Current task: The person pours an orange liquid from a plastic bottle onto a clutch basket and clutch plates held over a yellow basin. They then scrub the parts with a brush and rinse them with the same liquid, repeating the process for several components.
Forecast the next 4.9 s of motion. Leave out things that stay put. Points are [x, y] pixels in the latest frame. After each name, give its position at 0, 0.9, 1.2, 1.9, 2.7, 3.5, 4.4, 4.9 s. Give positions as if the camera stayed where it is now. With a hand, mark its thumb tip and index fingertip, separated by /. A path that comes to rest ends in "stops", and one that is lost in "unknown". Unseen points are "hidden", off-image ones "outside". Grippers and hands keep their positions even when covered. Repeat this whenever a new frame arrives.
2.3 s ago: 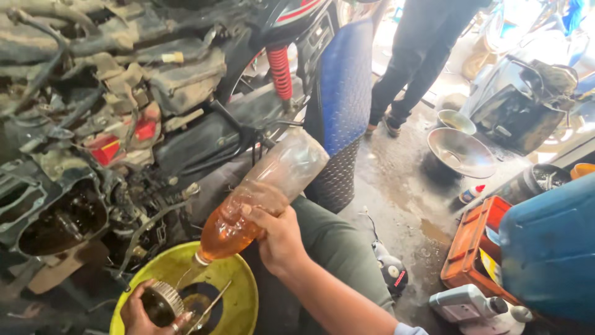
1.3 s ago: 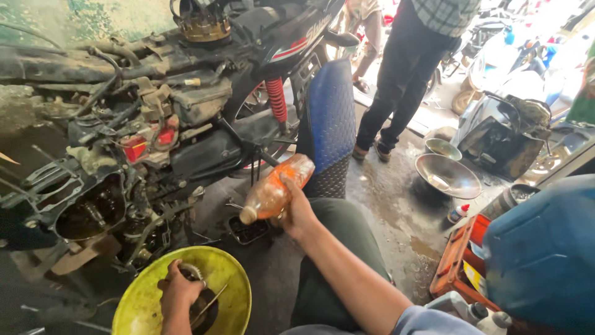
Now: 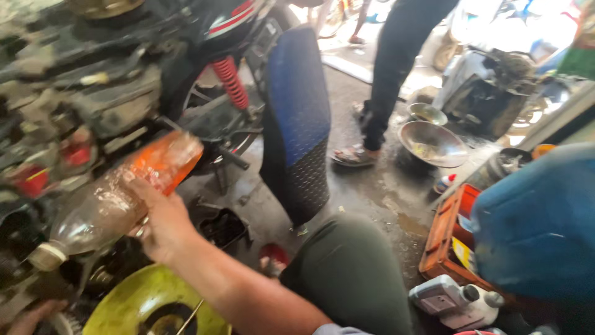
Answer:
clear plastic bottle of orange liquid: [121, 198] [125, 164] [136, 187] [143, 188] [145, 184] [150, 193] [160, 193] [167, 187]
round splined metal clutch hub: [58, 326] [51, 294] [30, 300] [44, 300] [57, 298] [56, 297] [58, 298] [61, 298]
left hand: [87, 305]/[32, 267] [81, 316]/[31, 270] [64, 321]/[27, 266] [74, 325]/[51, 270] [84, 325]/[60, 268] [84, 325]/[44, 266] [84, 331]/[47, 265] [85, 332]/[49, 266]
right hand: [130, 181]/[125, 177] [75, 231]/[88, 193] [113, 214]/[131, 174] [128, 208]/[151, 166] [134, 198]/[162, 153] [137, 200]/[152, 177] [168, 196]/[171, 194] [183, 185]/[177, 185]

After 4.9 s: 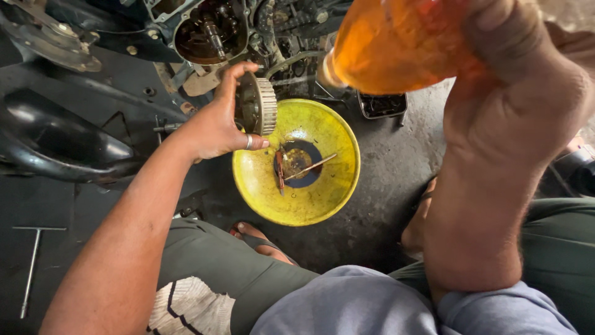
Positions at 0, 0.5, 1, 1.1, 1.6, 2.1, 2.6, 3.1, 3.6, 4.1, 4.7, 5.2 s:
clear plastic bottle of orange liquid: [465, 14] [467, 24] [450, 31] [451, 28] [456, 28] [447, 35] [446, 41] [450, 33] [440, 37] outside [336, 98] [358, 87]
round splined metal clutch hub: [257, 104] [252, 102] [254, 105] [256, 108] [255, 107] [252, 103] [255, 109] [254, 105] [252, 105] [233, 99] [251, 140] [257, 135]
left hand: [267, 146]/[254, 66] [266, 138]/[255, 69] [267, 144]/[253, 69] [269, 144]/[256, 74] [266, 149]/[258, 72] [266, 140]/[252, 68] [264, 152]/[259, 76] [262, 148]/[261, 70] [260, 146]/[258, 69] [252, 141]/[231, 63] [273, 168]/[241, 110] [274, 162]/[254, 109]
right hand: [502, 18]/[484, 15] [461, 30]/[463, 31] [453, 46]/[469, 33] [450, 29]/[453, 24] [445, 36]/[446, 32] [424, 44]/[464, 20] [423, 61]/[435, 52] [437, 29]/[442, 28] [415, 42]/outside outside [264, 136]/[300, 87] [301, 110]/[321, 92]

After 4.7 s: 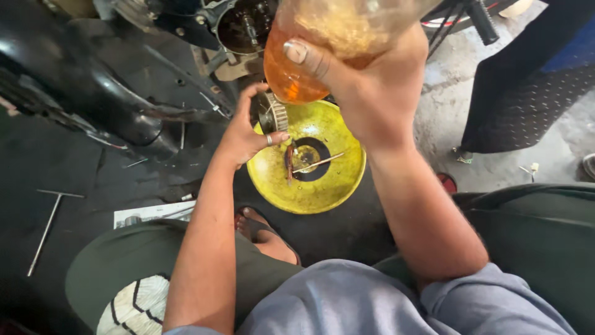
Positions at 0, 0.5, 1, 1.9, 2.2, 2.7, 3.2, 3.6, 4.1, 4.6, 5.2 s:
clear plastic bottle of orange liquid: [344, 23] [361, 31] [357, 42] [347, 43] [348, 40] [347, 41] [347, 44] [350, 44] [359, 31] outside [414, 26]
round splined metal clutch hub: [271, 114] [276, 112] [277, 113] [273, 119] [272, 115] [269, 117] [272, 120] [276, 120] [274, 115] [262, 102] [265, 102]
left hand: [287, 140]/[266, 87] [287, 139]/[276, 89] [285, 139]/[279, 88] [284, 150]/[271, 92] [284, 140]/[266, 90] [283, 138]/[265, 90] [286, 143]/[269, 92] [286, 148]/[271, 95] [288, 136]/[271, 95] [227, 88]/[265, 73] [228, 85]/[267, 72]
right hand: [294, 46]/[321, 17] [319, 46]/[335, 35] [319, 51]/[325, 39] [309, 58]/[329, 46] [313, 66]/[326, 49] [309, 61]/[328, 44] [312, 64]/[334, 48] [313, 63]/[333, 49] [332, 50]/[348, 25] outside [348, 45]/outside

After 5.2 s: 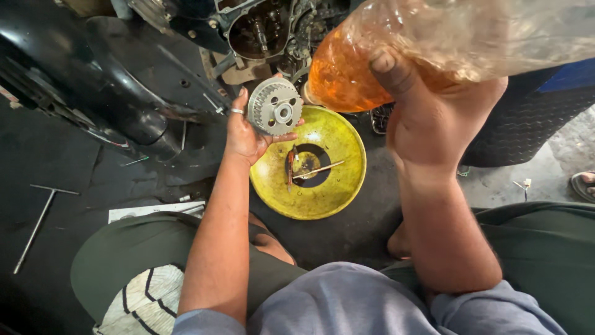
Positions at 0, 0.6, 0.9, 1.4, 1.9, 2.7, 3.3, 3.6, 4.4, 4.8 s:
clear plastic bottle of orange liquid: [446, 42] [451, 37] [463, 24] [469, 22] [460, 33] [449, 41] [430, 47] [422, 49] [423, 46] [416, 52]
left hand: [241, 88]/[279, 77] [247, 88]/[285, 80] [245, 87]/[284, 79] [234, 89]/[274, 70] [242, 90]/[273, 68] [248, 96]/[279, 73] [250, 95]/[281, 73] [251, 97]/[280, 74] [258, 93]/[269, 73] [259, 94]/[269, 75]
right hand: [380, 56]/[429, 10] [398, 48]/[452, 7] [415, 33]/[453, 9] [424, 23]/outside [423, 28]/[453, 11] [407, 40]/[425, 28] [391, 46]/[415, 25] [386, 50]/[413, 33] [387, 47]/[415, 27] [372, 55]/[393, 32]

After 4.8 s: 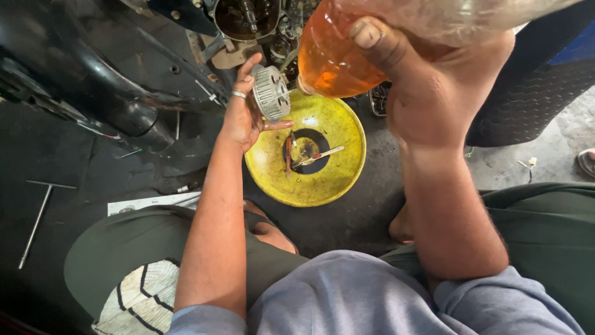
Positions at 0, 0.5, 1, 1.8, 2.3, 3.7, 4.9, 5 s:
clear plastic bottle of orange liquid: [414, 20] [403, 22] [431, 12] [414, 17] [436, 13] [449, 9] outside outside
round splined metal clutch hub: [271, 93] [265, 91] [277, 102] [267, 86] [282, 98] [269, 85] [277, 87] [279, 89]
left hand: [249, 78]/[259, 57] [237, 72]/[254, 72] [257, 83]/[279, 64] [246, 75]/[255, 63] [250, 77]/[270, 76] [241, 81]/[253, 61] [272, 82]/[266, 64] [283, 88]/[274, 66]
right hand: [362, 27]/outside [363, 29]/[387, 5] [409, 0]/outside [379, 22]/outside [391, 12]/outside outside outside outside

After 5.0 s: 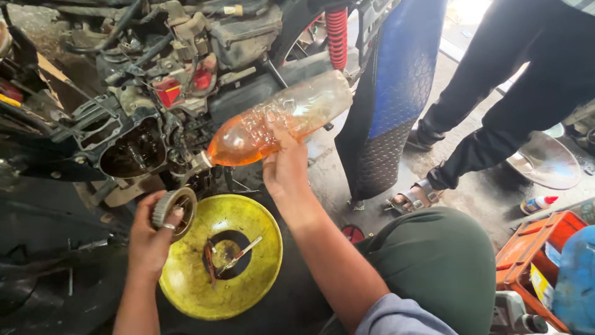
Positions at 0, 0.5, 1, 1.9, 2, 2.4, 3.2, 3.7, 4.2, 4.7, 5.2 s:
clear plastic bottle of orange liquid: [279, 119] [275, 118] [238, 122] [280, 137] [279, 135] [275, 140] [262, 157] [247, 163] [247, 159] [256, 153] [257, 154]
round splined metal clutch hub: [175, 212] [168, 207] [156, 206] [169, 202] [170, 202] [168, 201] [172, 205] [173, 206] [172, 206] [172, 210] [174, 206]
left hand: [178, 211]/[166, 194] [139, 202]/[152, 192] [112, 206]/[140, 189] [125, 199]/[150, 186] [132, 199]/[147, 186] [124, 204]/[158, 188] [126, 201]/[147, 188] [158, 201]/[160, 186] [172, 205]/[170, 190] [152, 198]/[160, 190] [158, 198]/[162, 190]
right hand: [272, 121]/[273, 109] [268, 120]/[265, 108] [198, 172]/[218, 130] [235, 156]/[263, 124] [237, 155]/[263, 126] [242, 159]/[282, 116] [233, 170]/[273, 128] [223, 179]/[239, 149] [223, 164]/[239, 151] [234, 155]/[256, 143] [234, 155]/[256, 145]

